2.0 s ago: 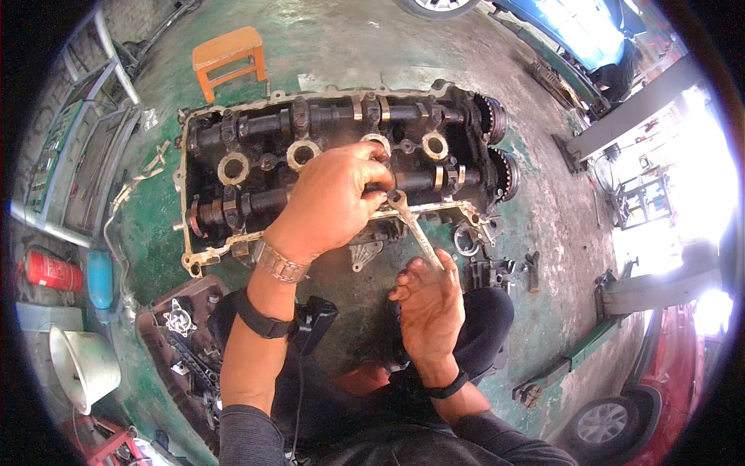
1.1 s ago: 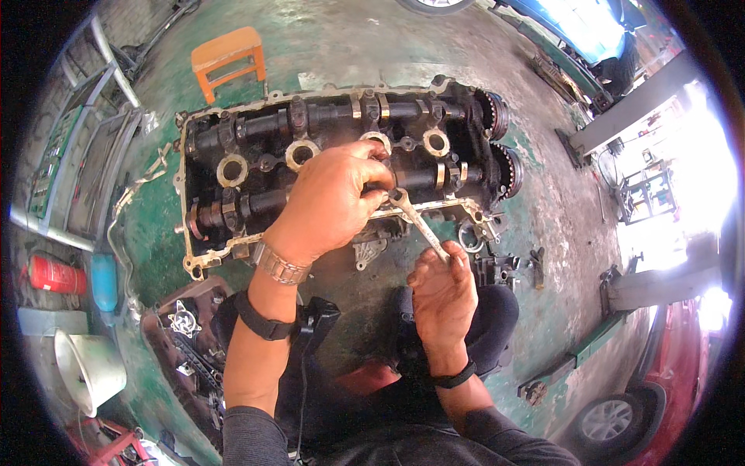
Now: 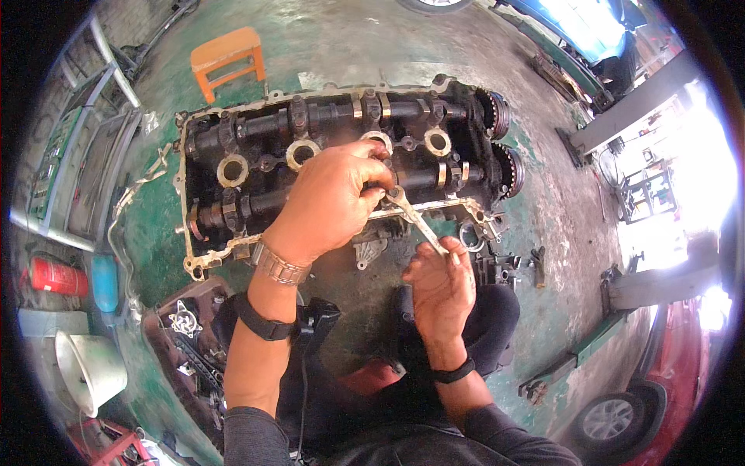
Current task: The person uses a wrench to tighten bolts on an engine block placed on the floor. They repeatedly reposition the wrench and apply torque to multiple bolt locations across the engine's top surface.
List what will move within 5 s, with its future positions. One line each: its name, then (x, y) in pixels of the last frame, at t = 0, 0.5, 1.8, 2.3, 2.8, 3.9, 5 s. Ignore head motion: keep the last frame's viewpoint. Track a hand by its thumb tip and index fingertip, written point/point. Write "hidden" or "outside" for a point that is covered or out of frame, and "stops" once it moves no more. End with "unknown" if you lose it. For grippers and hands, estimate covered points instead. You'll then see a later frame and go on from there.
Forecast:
silver combination wrench: (425, 230) (454, 190) (472, 219) (436, 234) (411, 254) (427, 231) (432, 271)
right hand: (459, 256)/(446, 237) (485, 187)/(483, 179) (506, 242)/(500, 236) (464, 267)/(459, 256) (402, 300)/(408, 268) (462, 254)/(445, 238) (444, 268)/(446, 266)

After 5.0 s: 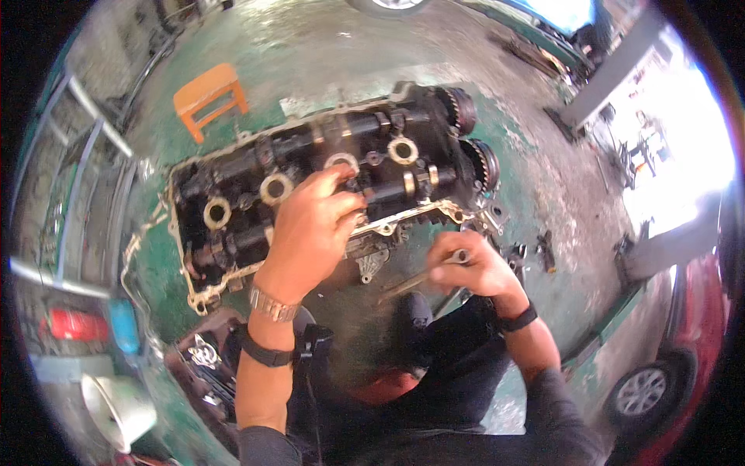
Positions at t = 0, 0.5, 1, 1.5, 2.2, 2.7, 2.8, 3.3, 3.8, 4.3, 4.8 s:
silver combination wrench: (419, 278) (383, 298) (401, 298) (448, 277) (460, 145) (438, 156) (437, 157) (440, 152) (441, 156) (442, 154) (452, 143)
left hand: (352, 217)/(356, 202) (330, 214)/(331, 203) (339, 218)/(338, 196) (354, 201)/(353, 186) (403, 205)/(393, 186) (405, 208)/(395, 191) stops
right hand: (430, 274)/(433, 271) (372, 315)/(375, 306) (388, 311)/(389, 298) (449, 300)/(429, 278) (482, 163)/(472, 144) (459, 183)/(454, 164) (458, 185)/(452, 165) (460, 175)/(454, 158) (458, 181)/(454, 164) (465, 184)/(457, 164) (478, 161)/(466, 146)

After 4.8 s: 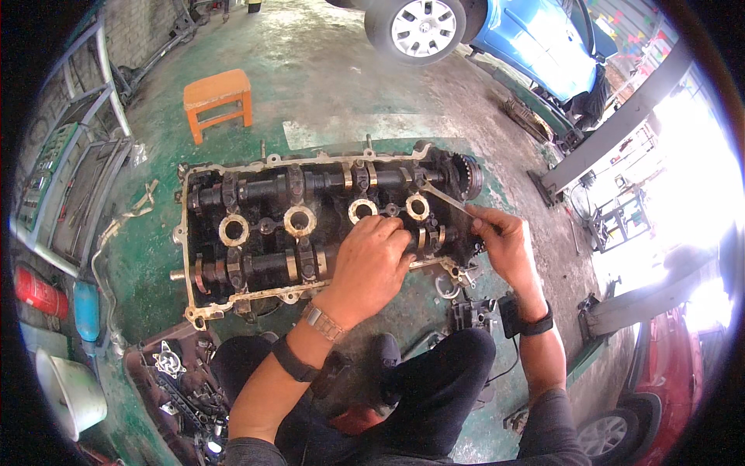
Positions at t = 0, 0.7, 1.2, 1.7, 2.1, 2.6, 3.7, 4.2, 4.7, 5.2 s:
silver combination wrench: (455, 204) (458, 198) (453, 205) (460, 209) (452, 214) (445, 216) (438, 215) (439, 213) (452, 205) (456, 186)
right hand: (476, 223)/(467, 208) (474, 210)/(468, 200) (471, 221)/(466, 209) (480, 226)/(469, 211) (470, 227)/(459, 214) (459, 234)/(450, 216) (445, 240)/(443, 218) (446, 241)/(443, 218) (468, 224)/(458, 204) (473, 194)/(476, 180)

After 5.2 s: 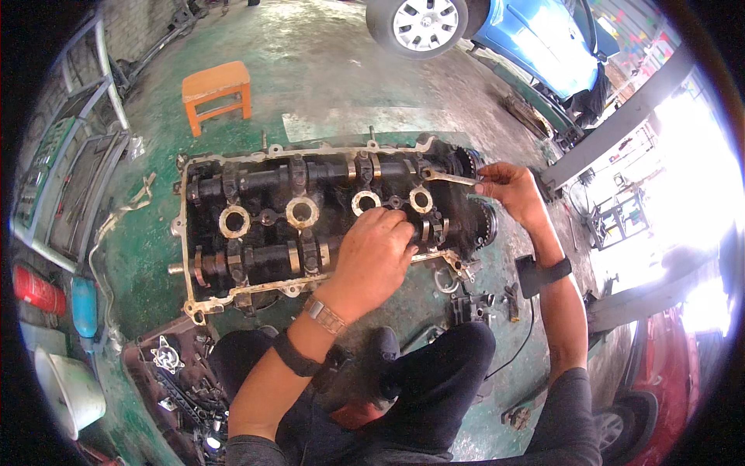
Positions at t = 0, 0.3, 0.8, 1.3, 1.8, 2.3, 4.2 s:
silver combination wrench: (459, 179) (455, 163) (451, 143) (449, 140) (459, 144) (477, 193) (447, 213)
right hand: (475, 188)/(479, 174) (472, 156)/(479, 142) (454, 119)/(469, 102) (456, 114)/(466, 98) (464, 96)/(463, 100) (520, 195)/(512, 186) (466, 244)/(457, 226)

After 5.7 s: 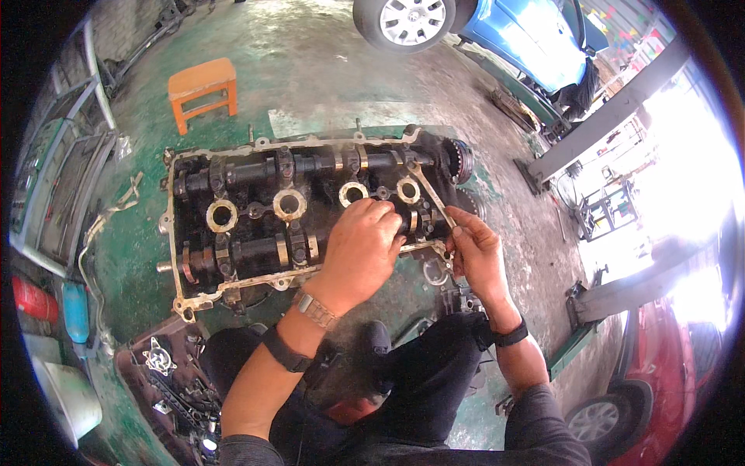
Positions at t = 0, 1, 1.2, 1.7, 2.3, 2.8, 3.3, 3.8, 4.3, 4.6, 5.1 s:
silver combination wrench: (435, 199) (454, 157) (455, 157) (448, 210) (437, 203) (430, 204) (429, 205) (451, 188) (445, 150) (437, 130) (405, 122)
right hand: (455, 228)/(447, 210) (480, 144)/(480, 142) (482, 145)/(483, 146) (469, 224)/(475, 230) (457, 226)/(449, 243) (442, 223)/(433, 238) (435, 223)/(425, 232) (467, 203)/(470, 209) (464, 137)/(470, 133) (442, 105)/(446, 96) (395, 97)/(393, 70)

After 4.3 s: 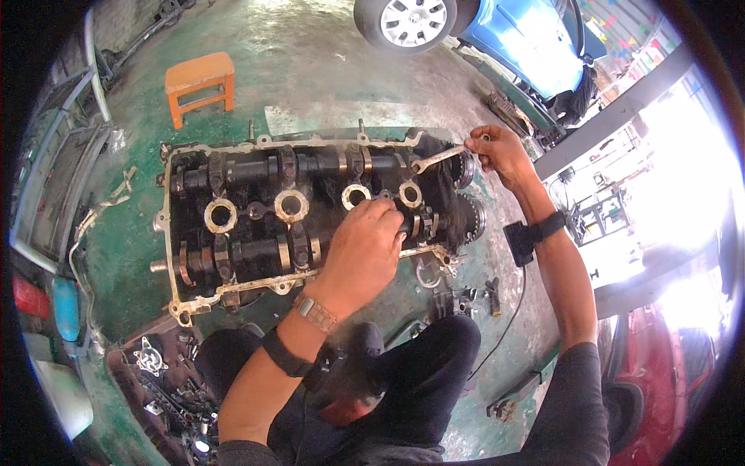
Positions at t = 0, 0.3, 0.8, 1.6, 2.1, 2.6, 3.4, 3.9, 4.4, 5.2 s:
silver combination wrench: (446, 154) (439, 133) (409, 125) (470, 189) (468, 202) (457, 225) (441, 201) (443, 195) (448, 165) (440, 176)
right hand: (465, 141)/(471, 138) (445, 109)/(449, 100) (400, 100)/(399, 72) (490, 209)/(497, 205) (492, 214)/(500, 211) (476, 232)/(476, 224) (460, 216)/(453, 205) (461, 211)/(455, 200) (475, 160)/(470, 154) (461, 189)/(451, 185)

